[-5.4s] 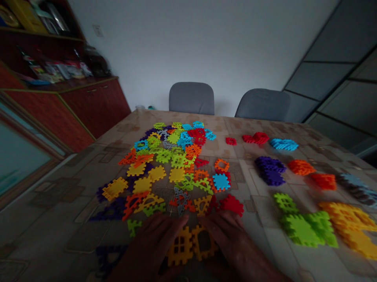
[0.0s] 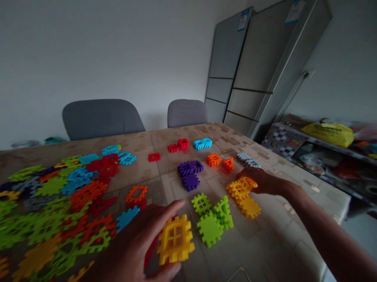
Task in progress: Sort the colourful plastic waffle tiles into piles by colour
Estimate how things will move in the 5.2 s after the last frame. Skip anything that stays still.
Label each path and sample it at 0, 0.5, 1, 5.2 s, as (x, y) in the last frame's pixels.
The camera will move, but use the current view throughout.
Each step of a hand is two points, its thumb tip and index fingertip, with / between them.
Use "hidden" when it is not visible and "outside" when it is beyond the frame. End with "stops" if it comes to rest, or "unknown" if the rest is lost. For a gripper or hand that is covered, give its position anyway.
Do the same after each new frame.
stack of yellow window tiles: (176, 239) (212, 186) (250, 181) hidden
left hand: (163, 256)/(181, 207) (209, 196)/(211, 165) (247, 189)/(243, 165) unknown
right hand: (253, 190)/(236, 179) (254, 190)/(240, 175) (263, 173)/(255, 168) (158, 202)/(138, 200)

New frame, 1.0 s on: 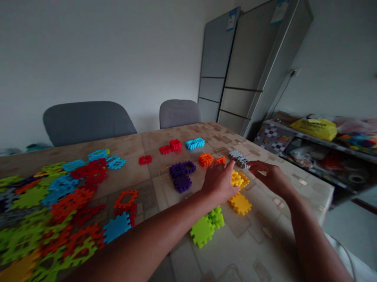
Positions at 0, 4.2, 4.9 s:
stack of yellow window tiles: (239, 179) hidden (194, 211)
right hand: (253, 170)/(245, 165) (138, 209)/(118, 208) outside

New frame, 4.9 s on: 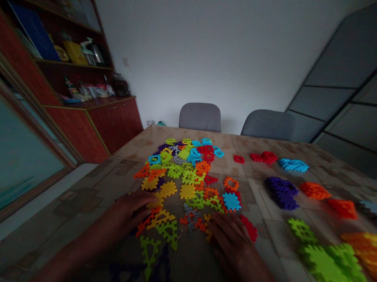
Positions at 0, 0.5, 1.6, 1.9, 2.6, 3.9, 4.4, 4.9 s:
orange triangle tile: (147, 220) (147, 216) (197, 265) (197, 265) (214, 242) (216, 266) stops
orange triangle tile: (194, 223) (194, 223) (194, 223) (198, 222) (197, 234) (207, 260) (214, 266) (214, 266)
light blue square tile: (232, 201) (232, 201) (232, 201) (232, 201) (232, 201) (232, 201) (226, 201) (220, 200)
left hand: (152, 206)/(157, 200) (147, 217)/(154, 201) (175, 209)/(183, 200) (188, 224)/(202, 218) (189, 230)/(202, 220) (193, 256)/(210, 242) (196, 268)/(209, 257) unknown
right hand: (219, 239)/(207, 225) (222, 238)/(211, 225) outside/(202, 256) (207, 270)/(208, 262) (224, 252)/(220, 249) (224, 233)/(218, 232) (235, 213)/(227, 198) (232, 217)/(222, 209)

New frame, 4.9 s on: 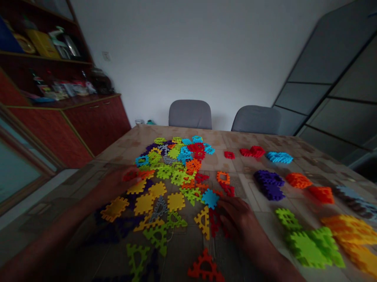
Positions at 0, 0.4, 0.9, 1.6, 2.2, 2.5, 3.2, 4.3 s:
orange triangle tile: (133, 177) (135, 179) (147, 191) (141, 190) (138, 189) (149, 184) (200, 250) (201, 252)
orange triangle tile: (146, 175) (149, 177) (162, 190) (156, 176) (144, 184) (153, 180) (195, 238) (198, 245)
right hand: (223, 213)/(213, 207) (215, 236)/(203, 231) (215, 236)/(207, 239) (212, 251)/(203, 227) (211, 244)/(206, 244) (216, 240)/(204, 232) (215, 254)/(219, 268) (229, 258)/(225, 255)

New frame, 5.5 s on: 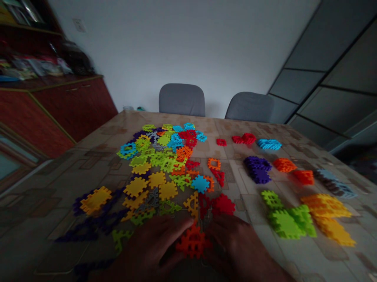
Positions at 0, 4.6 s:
orange triangle tile: (193, 244) (294, 192)
orange triangle tile: (193, 242) (294, 191)
orange triangle tile: (193, 239) (291, 189)
orange triangle tile: (192, 237) (292, 187)
right hand: (211, 248)/(207, 245) (299, 192)/(289, 181)

